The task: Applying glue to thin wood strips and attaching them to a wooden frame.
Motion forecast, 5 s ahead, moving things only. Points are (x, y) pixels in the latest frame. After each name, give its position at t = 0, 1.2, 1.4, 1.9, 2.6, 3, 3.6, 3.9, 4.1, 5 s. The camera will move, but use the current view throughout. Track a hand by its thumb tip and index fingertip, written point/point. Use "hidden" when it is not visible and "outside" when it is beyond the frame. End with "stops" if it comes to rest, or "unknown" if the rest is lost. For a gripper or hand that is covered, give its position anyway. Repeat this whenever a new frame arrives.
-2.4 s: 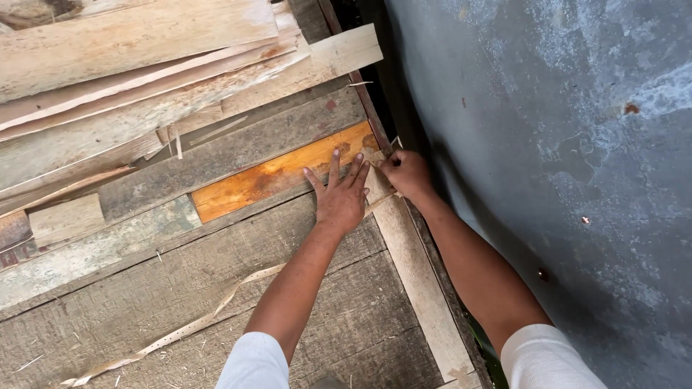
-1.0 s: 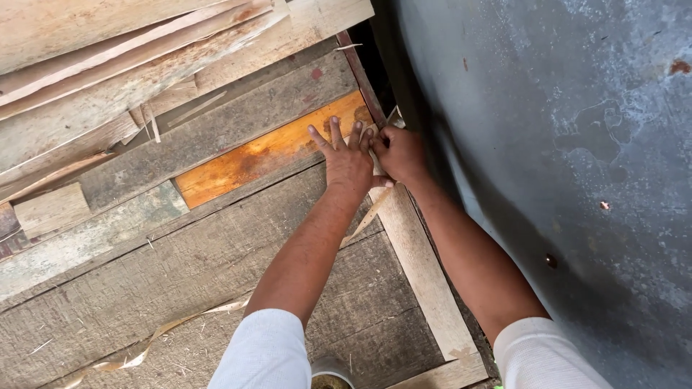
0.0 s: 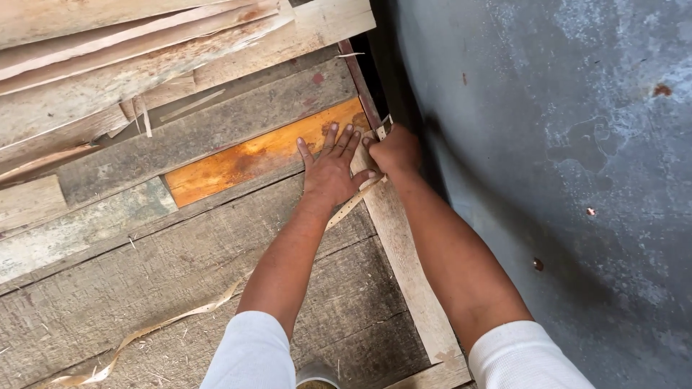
long curly tan perforated tape: (162, 324) (143, 328) (143, 330) (123, 351) outside outside outside outside outside outside
left hand: (374, 171)/(358, 133) (374, 183)/(357, 134) (373, 182)/(357, 136) (366, 231)/(356, 202) outside outside outside outside outside outside
right hand: (364, 140)/(384, 138) (370, 146)/(388, 138) (368, 150)/(381, 142) (376, 199)/(393, 188) outside/(347, 380) outside outside outside outside outside

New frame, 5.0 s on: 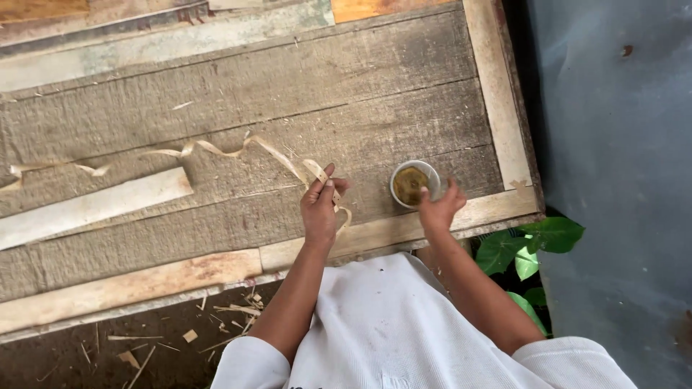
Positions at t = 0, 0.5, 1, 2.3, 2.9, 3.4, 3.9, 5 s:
long curly tan perforated tape: (205, 146) (182, 142) (173, 138) (176, 147) (173, 149) (189, 143) (198, 140) (212, 136)
clear plastic cup with brown glue: (414, 184) (375, 170) (363, 153) stops
left hand: (330, 182)/(331, 167) (279, 185)/(284, 172) (316, 191)/(301, 162) (352, 186)/(352, 183) (354, 189)/(355, 185) (355, 183)/(354, 182) (353, 152)/(330, 130) (357, 141)/(336, 128)
right hand: (422, 189)/(449, 179) (384, 183)/(402, 173) (337, 176)/(354, 164) (358, 186)/(357, 184) (365, 191)/(364, 189) (375, 183)/(377, 183) (369, 145)/(373, 144) (370, 142)/(372, 139)

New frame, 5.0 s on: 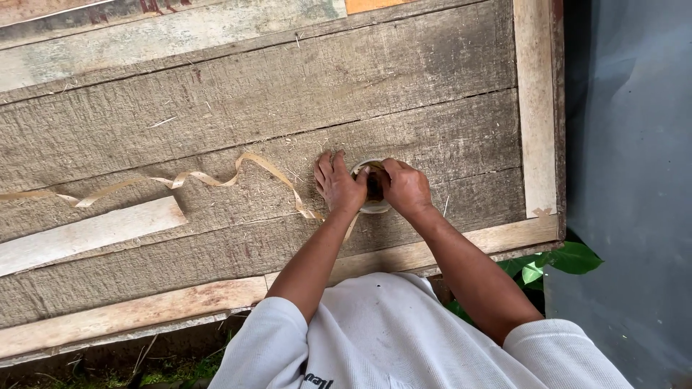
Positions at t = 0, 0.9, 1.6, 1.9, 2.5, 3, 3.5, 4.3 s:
long curly tan perforated tape: (200, 176) (198, 177) (194, 178) (190, 177) (220, 172) (222, 144) stops
left hand: (367, 169)/(343, 152) (371, 167)/(354, 152) (373, 170)/(360, 153) (373, 171)/(358, 153) (325, 32)/(322, 2) (336, 14)/outside (337, 17)/outside (334, 11)/outside
right hand: (382, 175)/(384, 169) (379, 172)/(386, 172) (389, 180)/(398, 181) (402, 184)/(406, 182) (381, 29)/(382, 42) outside stops

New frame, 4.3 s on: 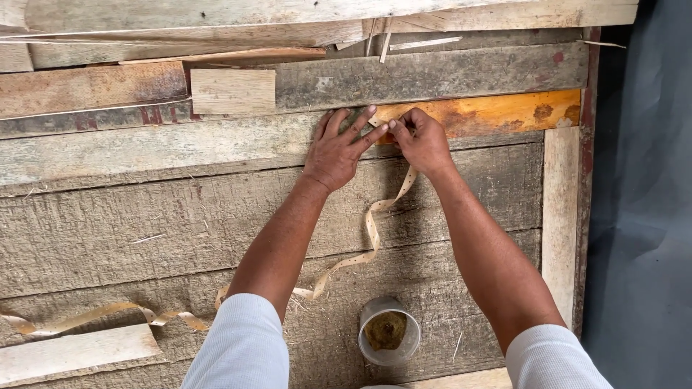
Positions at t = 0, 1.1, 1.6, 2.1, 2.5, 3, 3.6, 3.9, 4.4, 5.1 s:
left hand: (365, 144)/(387, 126) (363, 145)/(380, 117) (389, 164)/(381, 120) (388, 167)/(381, 119) (395, 168)/(382, 115) (354, 132)/(352, 114) (368, 113)/(346, 111) (364, 113)/(345, 114) (369, 111)/(346, 109) (368, 104)/(346, 108)
right hand: (395, 120)/(397, 128) (391, 121)/(397, 123) (391, 122)/(398, 123) (389, 135)/(393, 134) (392, 131)/(411, 124) (374, 122)/(405, 115) stops

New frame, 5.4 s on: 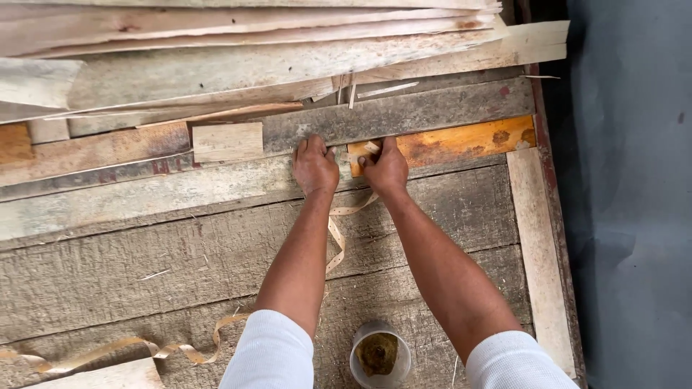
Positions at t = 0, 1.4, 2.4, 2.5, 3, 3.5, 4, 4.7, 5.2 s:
long curly tan perforated tape: (222, 322) outside (190, 372) (190, 374) (195, 382) (195, 388) outside (192, 342) (206, 317)
left hand: (334, 148)/(323, 151) outside (370, 374)/(336, 354) (370, 370)/(337, 351) (376, 373)/(338, 355) (379, 369)/(335, 350) (330, 334)/(323, 320) (331, 191)/(328, 171) (351, 188)/(344, 162)
right hand: (359, 160)/(377, 150) outside (383, 363)/(384, 358) (382, 366)/(384, 361) (390, 374)/(394, 368) (407, 378)/(411, 374) (424, 349)/(424, 347) (365, 158)/(367, 154) (360, 152)/(363, 152)

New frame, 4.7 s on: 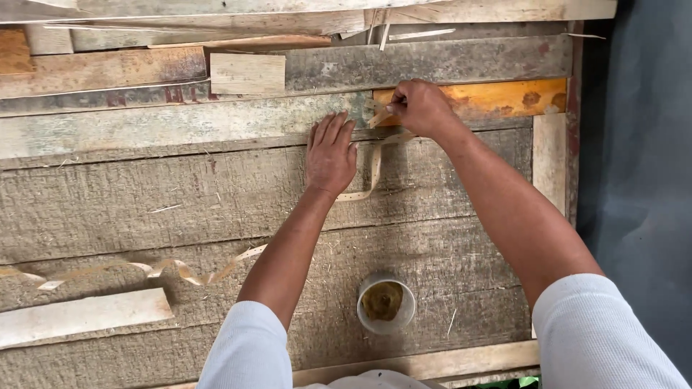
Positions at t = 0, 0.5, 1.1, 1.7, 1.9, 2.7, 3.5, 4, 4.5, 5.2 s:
long curly tan perforated tape: (211, 278) (223, 257) (227, 255) (227, 259) (230, 259) (238, 252) (229, 249) stops
left hand: (354, 142)/(353, 120) (373, 141)/(369, 113) (387, 144)/(378, 112) (365, 131)/(363, 117) (367, 121)/(350, 107) (379, 105)/(350, 86) (374, 111)/(352, 89) (363, 116)/(352, 86) stops
right hand: (393, 110)/(395, 106) (387, 104)/(390, 104) (387, 100)/(394, 99) (380, 107)/(394, 102) (379, 109)/(395, 102) (387, 102)/(392, 99) (384, 109)/(405, 98) (376, 109)/(404, 99) (378, 115)/(403, 101) (370, 105)/(402, 93)

